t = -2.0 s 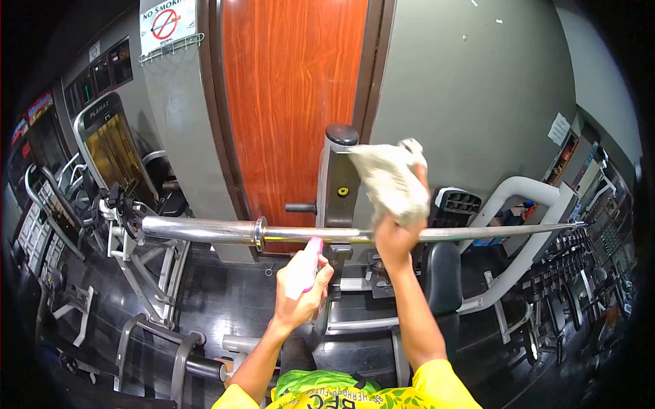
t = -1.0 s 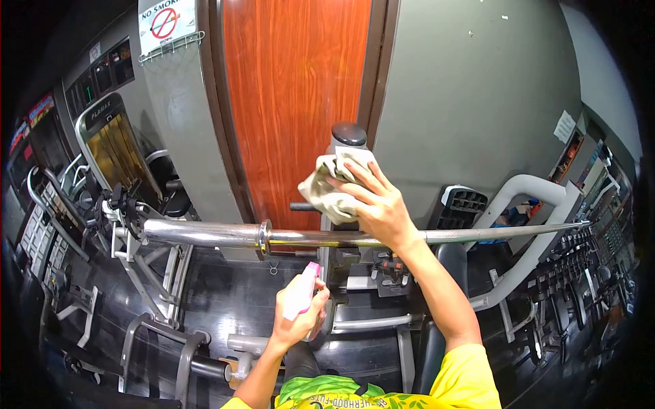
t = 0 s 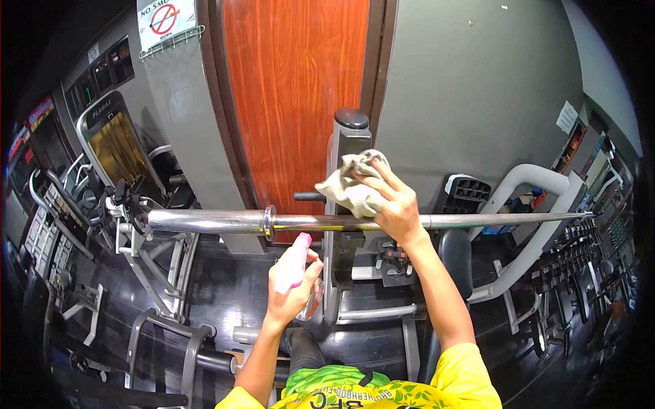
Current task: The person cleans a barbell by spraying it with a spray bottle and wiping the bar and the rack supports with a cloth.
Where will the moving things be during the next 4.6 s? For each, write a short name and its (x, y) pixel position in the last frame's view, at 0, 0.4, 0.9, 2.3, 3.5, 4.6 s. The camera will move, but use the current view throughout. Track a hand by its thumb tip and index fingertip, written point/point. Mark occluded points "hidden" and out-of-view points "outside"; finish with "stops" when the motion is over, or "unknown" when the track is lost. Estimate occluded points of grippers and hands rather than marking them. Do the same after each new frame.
beige cleaning cloth: (353, 184) (403, 153) (356, 210) (364, 112) (332, 104) (399, 175)
spray bottle with pink nozzle: (296, 271) (302, 277) (296, 283) (299, 287) (293, 266) (272, 300)
left hand: (320, 266)/(313, 240) (325, 271)/(321, 253) (319, 276)/(315, 272) (321, 280)/(319, 274) (317, 265)/(315, 255) (295, 297)/(293, 286)
right hand: (374, 196)/(366, 192) (401, 164)/(403, 145) (380, 224)/(368, 216) (361, 120)/(354, 121) (340, 105)/(338, 102) (415, 169)/(412, 160)

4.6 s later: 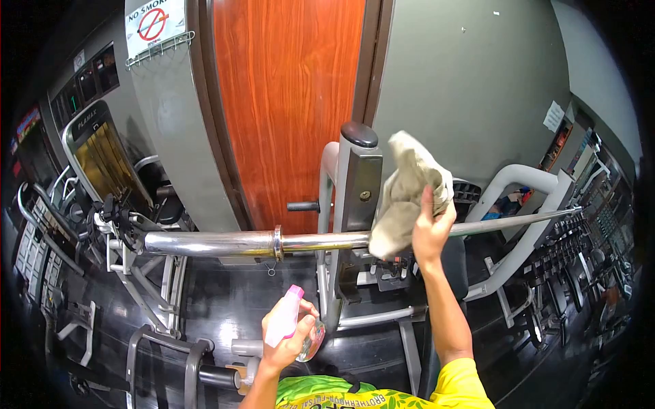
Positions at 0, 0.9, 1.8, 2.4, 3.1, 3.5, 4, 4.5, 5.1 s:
beige cleaning cloth: (409, 192) (362, 227) (379, 179) (399, 168) (381, 151) (328, 181) (294, 247) (259, 241) (297, 281)
spray bottle with pink nozzle: (290, 322) (307, 328) (301, 320) (304, 322) (306, 329) (284, 338) (284, 346) (276, 348) (273, 347)
left hand: (313, 317)/(309, 307) (329, 325)/(326, 315) (324, 318)/(321, 308) (327, 319)/(323, 309) (329, 326)/(325, 316) (306, 334)/(301, 325) (303, 340)/(299, 332) (294, 341)/(289, 333) (291, 340)/(288, 332)
right hand: (426, 186)/(421, 176) (381, 240)/(372, 228) (391, 185)/(393, 167) (393, 179)/(395, 163) (351, 187)/(343, 184) (353, 181)/(342, 162) (307, 261)/(305, 254) (275, 254)/(266, 236) (314, 293)/(309, 285)

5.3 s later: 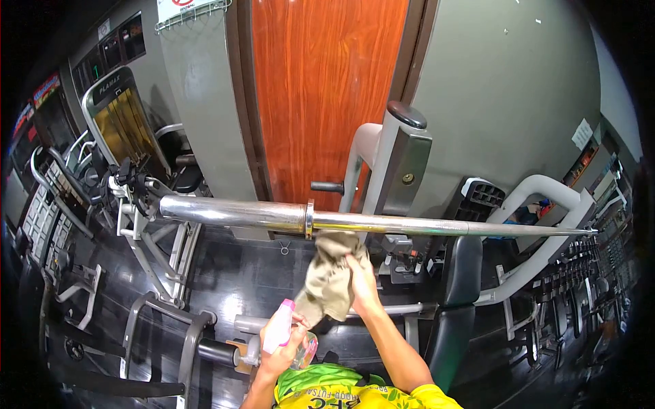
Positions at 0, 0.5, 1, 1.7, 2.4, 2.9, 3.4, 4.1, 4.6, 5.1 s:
beige cleaning cloth: (331, 276) (327, 268) (323, 215) (331, 262) (322, 198) (386, 239) (323, 221) (335, 210) (382, 227) (442, 172)
spray bottle with pink nozzle: (283, 332) (282, 336) (286, 336) (288, 344) (292, 349) (298, 350) (303, 349) (312, 339) (314, 325) (309, 328)
left hand: (303, 329)/(301, 320) (300, 331)/(296, 324) (304, 332)/(300, 324) (307, 339)/(303, 332) (312, 345)/(308, 336) (318, 346)/(314, 336) (321, 346)/(319, 337) (332, 337)/(328, 326) (335, 323)/(332, 314) (328, 325)/(325, 316)
right hand: (347, 256)/(340, 244) (357, 251)/(336, 240) (325, 211)/(336, 199) (345, 271)/(345, 246) (329, 206)/(334, 200) (394, 234)/(398, 222) (333, 198)/(340, 207) (350, 235)/(345, 216) (409, 231)/(398, 220) (466, 199)/(462, 175)

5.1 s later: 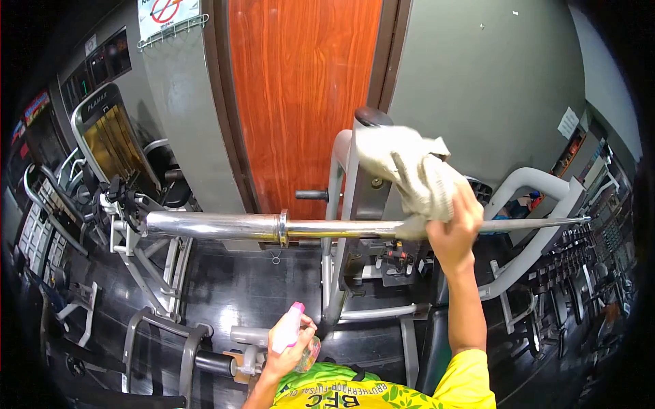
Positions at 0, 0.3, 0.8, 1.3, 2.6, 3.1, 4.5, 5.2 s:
beige cleaning cloth: (409, 174) (369, 211) (376, 218) (431, 234) (393, 267) (396, 269) (383, 273) (389, 275)
spray bottle with pink nozzle: (293, 333) (289, 334) (287, 338) (310, 336) (304, 340) (310, 342) (315, 335) hidden
left hand: (311, 330)/(308, 322) (307, 331)/(303, 323) (307, 335)/(303, 326) (327, 334)/(324, 323) (322, 336)/(319, 329) (327, 338)/(324, 331) (334, 330)/(331, 325) unknown
right hand: (436, 198)/(429, 175) (389, 226)/(388, 223) (402, 245)/(388, 225) (446, 247)/(444, 238) (407, 263)/(395, 272) (414, 255)/(399, 247) (385, 270)/(383, 267) (411, 265)/(406, 252)

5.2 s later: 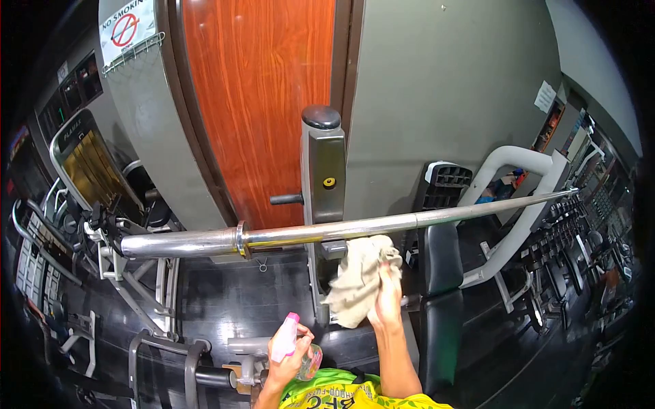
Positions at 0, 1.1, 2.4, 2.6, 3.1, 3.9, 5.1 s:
beige cleaning cloth: (361, 276) (364, 236) (347, 273) (344, 275) (345, 269) (333, 263) (348, 257)
right hand: (383, 263)/(377, 250) (358, 250)/(355, 242) (336, 281)/(340, 271) (342, 281)/(337, 284) (325, 284)/(327, 272) (320, 280)/(316, 268) (335, 258)/(338, 250)

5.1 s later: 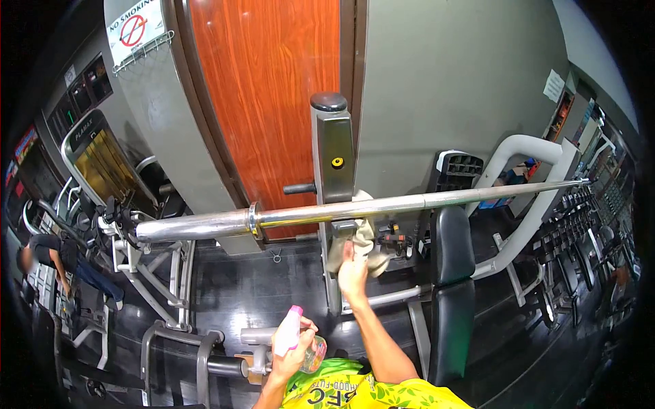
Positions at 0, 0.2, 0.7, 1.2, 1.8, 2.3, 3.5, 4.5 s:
beige cleaning cloth: (358, 240) (357, 246) (361, 230) (363, 253) (357, 247) (374, 256) (340, 256) (361, 259)
spray bottle with pink nozzle: (294, 336) (294, 335) (299, 339) (305, 329) (303, 333) (309, 337) (293, 344) (286, 342)
left hand: (312, 332)/(307, 322) (314, 331)/(308, 322) (315, 334)/(312, 326) (323, 326)/(318, 316) (319, 329)/(315, 320) (326, 334)/(322, 325) (310, 340)/(307, 331) (302, 339)/(300, 331)
right hand: (345, 241)/(349, 234) (351, 258)/(347, 255) (355, 232)/(350, 230) (344, 265)/(349, 250) (353, 254)/(348, 253) (368, 269)/(366, 257) (351, 264)/(342, 249) (384, 248)/(373, 237)

